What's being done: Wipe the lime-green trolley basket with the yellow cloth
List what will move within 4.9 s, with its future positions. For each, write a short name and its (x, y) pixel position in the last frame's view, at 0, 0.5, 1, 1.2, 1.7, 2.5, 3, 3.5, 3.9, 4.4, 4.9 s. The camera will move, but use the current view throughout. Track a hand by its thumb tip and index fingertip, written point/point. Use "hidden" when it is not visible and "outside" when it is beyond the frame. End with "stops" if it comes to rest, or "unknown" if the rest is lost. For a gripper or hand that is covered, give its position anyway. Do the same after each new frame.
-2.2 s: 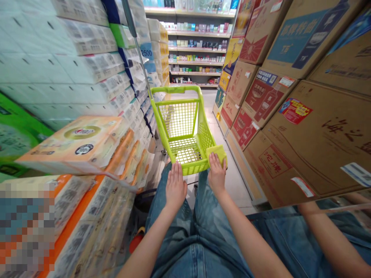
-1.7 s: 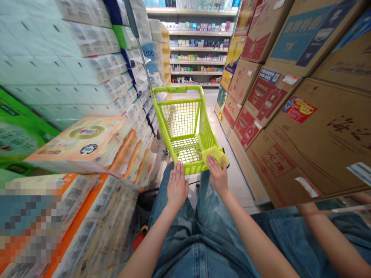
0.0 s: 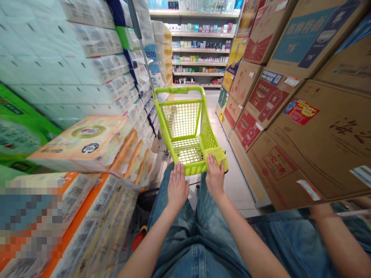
yellow cleaning cloth: (216, 158) (212, 158) (195, 162) (210, 158) (199, 161) (196, 161) (220, 153) (207, 161) (213, 159) (197, 163) (220, 157)
right hand: (210, 170)/(207, 154) (211, 171)/(202, 160) (188, 178)/(181, 163) (208, 173)/(200, 160) (192, 175)/(185, 160) (191, 176)/(184, 163) (222, 167)/(214, 155) (202, 176)/(198, 158) (212, 174)/(204, 158) (189, 178)/(182, 162) (217, 171)/(212, 154)

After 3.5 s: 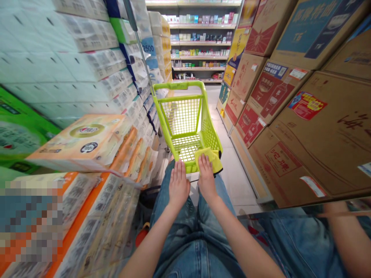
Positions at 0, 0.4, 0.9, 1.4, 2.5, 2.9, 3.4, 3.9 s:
yellow cleaning cloth: (209, 159) (214, 157) (198, 162) (222, 155) (198, 159) (222, 153) (199, 160) (217, 156)
right hand: (203, 174)/(199, 156) (214, 172)/(205, 156) (190, 177)/(183, 160) (219, 169)/(214, 152) (194, 175)/(184, 162) (222, 166)/(216, 152) (193, 174)/(184, 162) (211, 169)/(205, 153)

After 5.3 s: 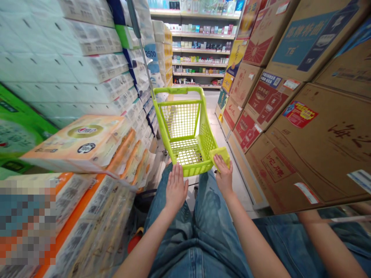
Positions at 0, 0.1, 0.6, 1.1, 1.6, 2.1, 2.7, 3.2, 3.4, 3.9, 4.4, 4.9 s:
yellow cleaning cloth: (220, 157) (216, 160) (214, 159) (194, 163) (219, 157) (205, 161) (195, 164) (215, 159) (198, 164) (218, 158) (198, 163) (204, 162)
right hand: (220, 171)/(213, 156) (211, 173)/(207, 156) (213, 173)/(203, 160) (187, 178)/(179, 164) (216, 169)/(211, 154) (203, 175)/(193, 162) (185, 178)/(180, 163) (214, 172)/(211, 155) (192, 178)/(187, 161) (218, 172)/(213, 155) (196, 179)/(188, 163) (198, 176)/(192, 160)

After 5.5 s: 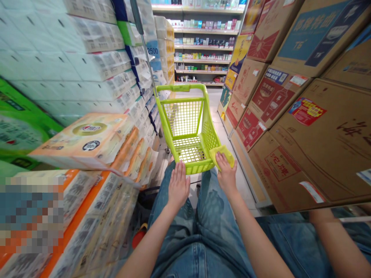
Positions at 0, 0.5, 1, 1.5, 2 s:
yellow cleaning cloth: (222, 156) (207, 160) (205, 160) (224, 154) (199, 161)
right hand: (222, 170)/(215, 154) (206, 174)/(196, 160) (198, 174)/(192, 158) (224, 167)/(216, 153) (195, 176)/(186, 162)

